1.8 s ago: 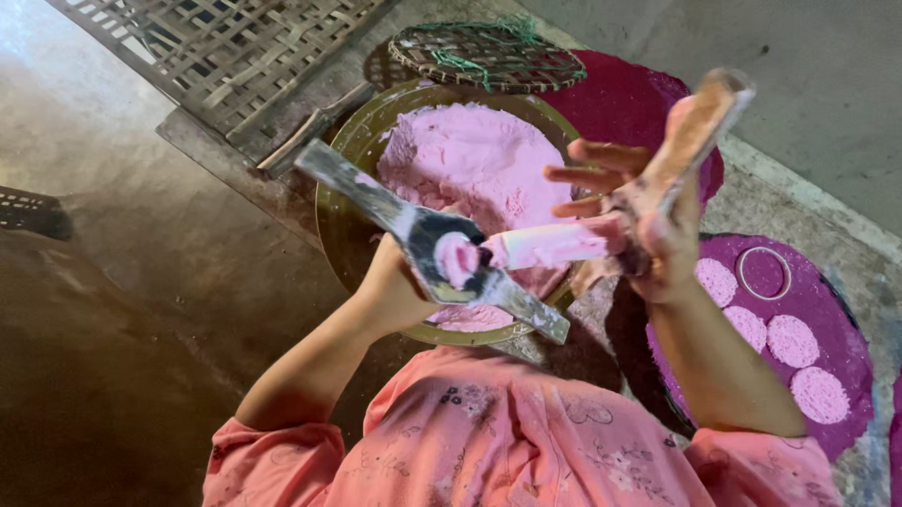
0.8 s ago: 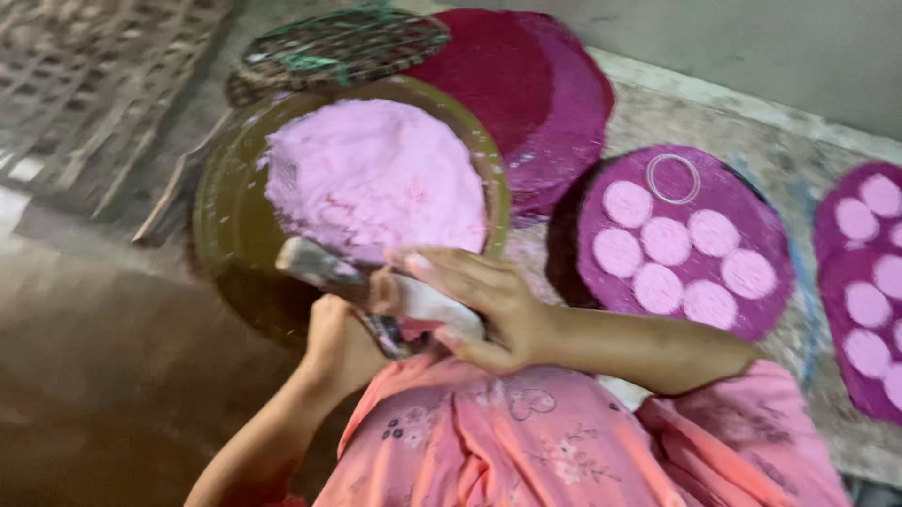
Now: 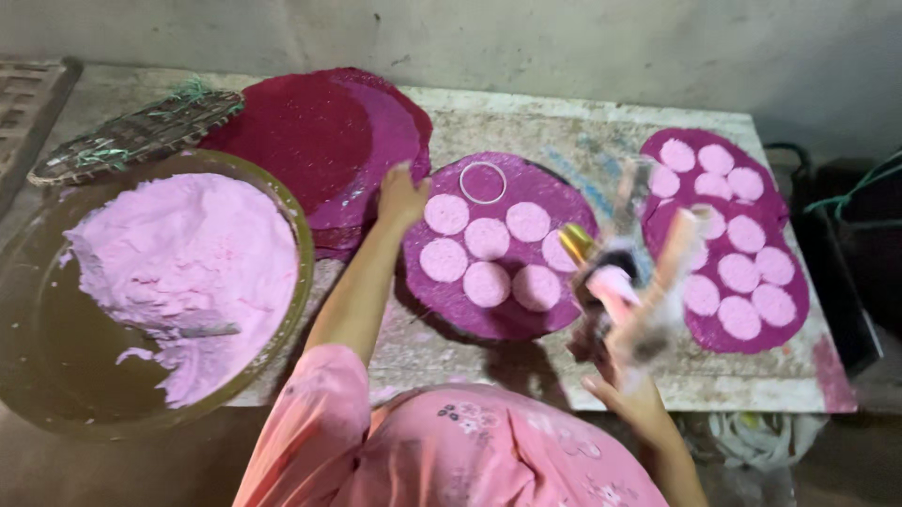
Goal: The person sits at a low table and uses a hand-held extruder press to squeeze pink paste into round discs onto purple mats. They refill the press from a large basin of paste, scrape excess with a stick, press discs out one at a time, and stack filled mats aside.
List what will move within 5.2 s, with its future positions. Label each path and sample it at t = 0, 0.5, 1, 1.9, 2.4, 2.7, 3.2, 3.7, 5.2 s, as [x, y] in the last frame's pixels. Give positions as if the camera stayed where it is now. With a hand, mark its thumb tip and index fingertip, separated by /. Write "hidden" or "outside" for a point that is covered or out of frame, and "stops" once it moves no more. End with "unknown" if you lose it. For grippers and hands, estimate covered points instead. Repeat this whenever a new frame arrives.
metal extruder press with brass barrel: [615, 286] [670, 261] [584, 245] [495, 292] [494, 241] [466, 241] [479, 227] [481, 232] [587, 214]
white ring mould: [482, 182] [482, 182] [482, 182] [482, 182] [482, 182] [482, 182] [482, 182] [482, 182] [431, 233]
round purple mat with pink discs: [500, 246] [497, 251] [497, 242] [493, 225] stops
left hand: [448, 179]/[440, 159] [402, 263]/[393, 247] [445, 315]/[401, 259] [402, 219]/[448, 183] [397, 188]/[409, 174] [372, 188]/[384, 184] [392, 167]/[403, 167] [390, 179]/[406, 178] [440, 264]/[412, 193]
right hand: [583, 382]/[592, 330] [635, 347]/[638, 292] [567, 331]/[562, 278] [574, 305]/[538, 336] [560, 238]/[559, 282] [520, 245]/[530, 300] [524, 240]/[546, 276] [521, 240]/[541, 280] [625, 256]/[583, 227]

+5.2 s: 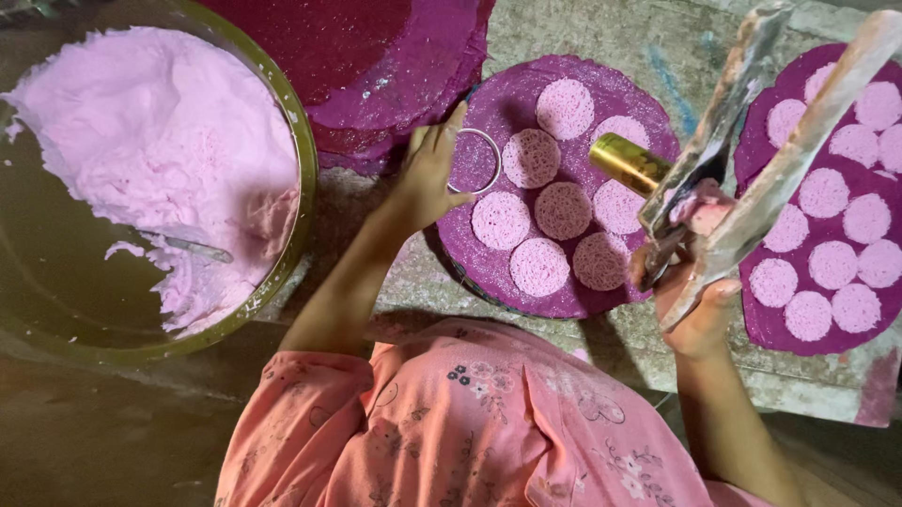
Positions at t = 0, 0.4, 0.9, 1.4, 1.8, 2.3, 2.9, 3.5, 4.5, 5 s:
metal extruder press with brass barrel: [698, 204] [595, 182] [479, 129] [497, 121] [470, 134] [489, 117] [635, 104] [775, 209] [742, 227] [471, 464]
white ring mould: [471, 161] [470, 165] [470, 165] [470, 165] [470, 165] [470, 165] [471, 163] [497, 101] [487, 210] [487, 210]
round purple mat with pink discs: [561, 187] [561, 187] [561, 187] [561, 187] [561, 187] [561, 187] [561, 187] [561, 187] [577, 193] [576, 157]
left hand: [475, 199]/[456, 102] [476, 122]/[477, 74] [327, 32]/[370, 62] [368, 33]/[399, 66] [335, 38]/[370, 72] [362, 24]/[390, 52] [464, 190]/[468, 113] [489, 142]/[502, 39] [460, 229]/[448, 193] [493, 466]/[504, 445]
right hand: [738, 291]/[682, 211] [641, 242]/[593, 240] [527, 150]/[546, 182] [536, 144]/[570, 160] [506, 153]/[520, 170] [523, 136]/[540, 149] [670, 179]/[618, 156] [775, 277]/[715, 243] [738, 290]/[689, 266] [557, 506]/[574, 420]

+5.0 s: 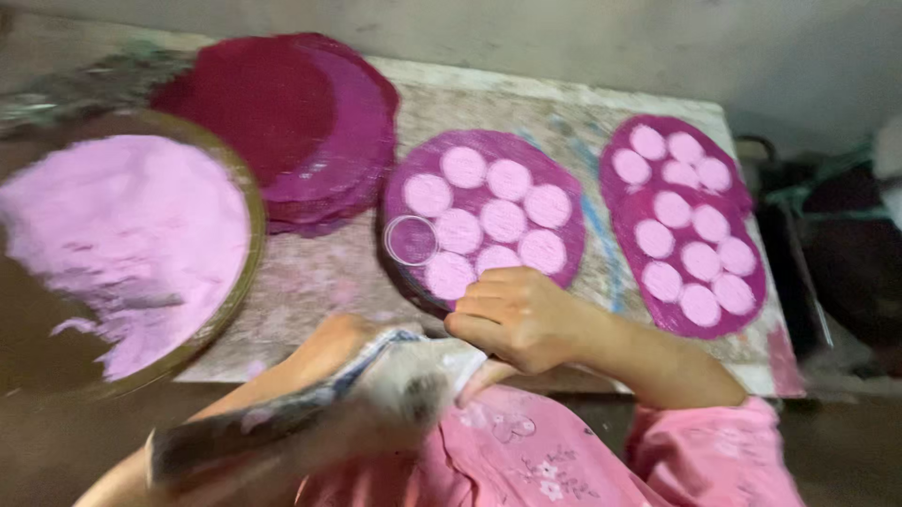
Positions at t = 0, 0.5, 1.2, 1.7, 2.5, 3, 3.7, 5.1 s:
metal extruder press with brass barrel: [395, 387] [181, 430] outside outside outside [59, 302] [21, 294] outside
flat scraping stick: [144, 301] [144, 301] [122, 304] [140, 308] [103, 245] [26, 295] outside [37, 276]
left hand: [416, 393]/[422, 372] [142, 428]/[166, 393] outside outside [8, 305]/outside [71, 298]/[79, 280] [23, 301]/outside outside
right hand: [469, 407]/[468, 329] [255, 421]/[275, 395] [161, 303]/[164, 293] [182, 294]/[180, 285] [127, 244]/[127, 240] [68, 287]/[45, 287] [99, 210]/[58, 204] [79, 295]/[26, 268]

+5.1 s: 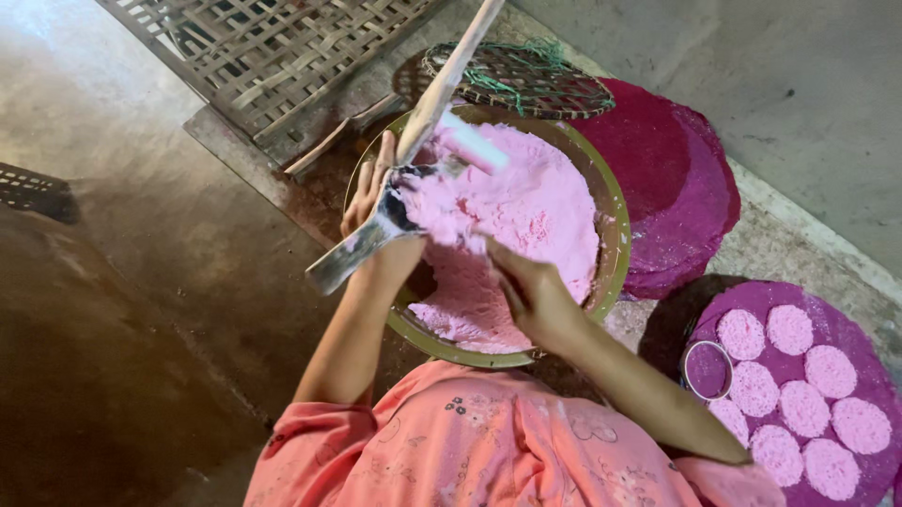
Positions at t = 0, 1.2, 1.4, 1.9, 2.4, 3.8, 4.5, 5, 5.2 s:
metal extruder press with brass barrel: [409, 190] [427, 209] [574, 318] [697, 461] [866, 444] [779, 357] [776, 355] [769, 351] [810, 384]
flat scraping stick: [476, 242] hidden hidden [503, 308] stops
left hand: [420, 192]/[406, 152] [444, 260]/[450, 240] [546, 366]/[577, 321] [677, 472]/[692, 447] [845, 433]/outside [725, 256]/[743, 267] [717, 255]/[737, 266] [742, 234]/[768, 256] [724, 309]/[719, 304]
right hand: [494, 276]/[480, 235] [520, 274]/[513, 215] [724, 293]/[710, 193] outside outside/[829, 476] [845, 408]/[803, 423] [833, 401]/[803, 437] [822, 403]/[770, 382] [884, 467]/[802, 405]

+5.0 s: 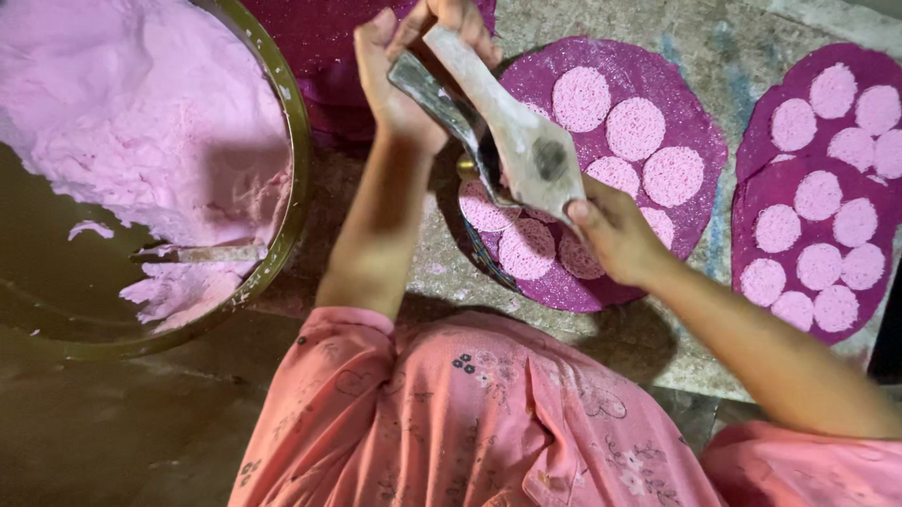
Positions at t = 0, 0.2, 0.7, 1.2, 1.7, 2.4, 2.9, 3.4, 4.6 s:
metal extruder press with brass barrel: [521, 158] [571, 179] [719, 249] [709, 266] [698, 234] [355, 27] stops
white ring mould: [489, 200] [489, 200] [491, 197] [490, 195] [487, 175] [388, 257] [398, 263] stops
round purple mat with pink discs: [599, 169] [599, 169] [599, 169] [599, 169] [599, 169] [599, 169] [583, 181] [591, 186] [758, 310]
left hand: [397, 19]/[449, 36] [466, 125]/[467, 118] [468, 236]/[466, 222] [482, 219]/[491, 170] [485, 222]/[453, 120] [401, 261]/[387, 223] [476, 142]/[472, 114] [511, 118]/[494, 110] [587, 168]/[593, 149]
right hand: [574, 201]/[554, 185] [626, 255]/[580, 201] [729, 339]/[670, 271] [716, 354]/[663, 290] [704, 314]/[651, 267] [401, 88]/[416, 34] [722, 167]/[736, 154] [754, 166]/[761, 165] [788, 243]/[805, 232]

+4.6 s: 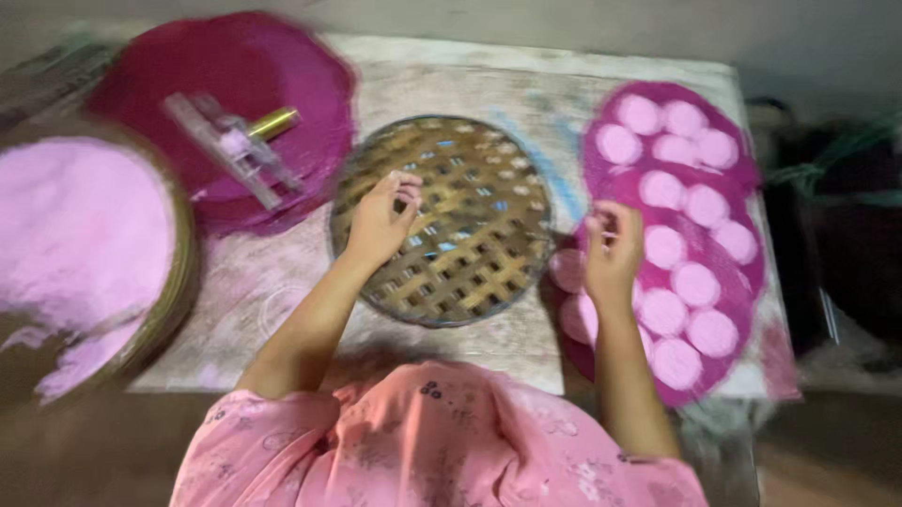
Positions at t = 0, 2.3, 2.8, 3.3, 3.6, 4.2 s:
metal extruder press with brass barrel: [240, 144] [601, 235] [506, 193] [404, 235] [388, 197] [395, 189]
white ring mould: [289, 313] [278, 308] [349, 243] [360, 232] stops
left hand: [418, 198]/[418, 183] [330, 283]/[319, 262] [329, 244]/[323, 241] [257, 145]/[320, 136] [244, 142]/[282, 157] [270, 135]/[299, 156]
right hand: [592, 218]/[601, 206] [566, 314]/[558, 262] [518, 267]/[479, 239] [466, 240]/[457, 285] [427, 197]/[462, 244] [417, 196]/[452, 213]

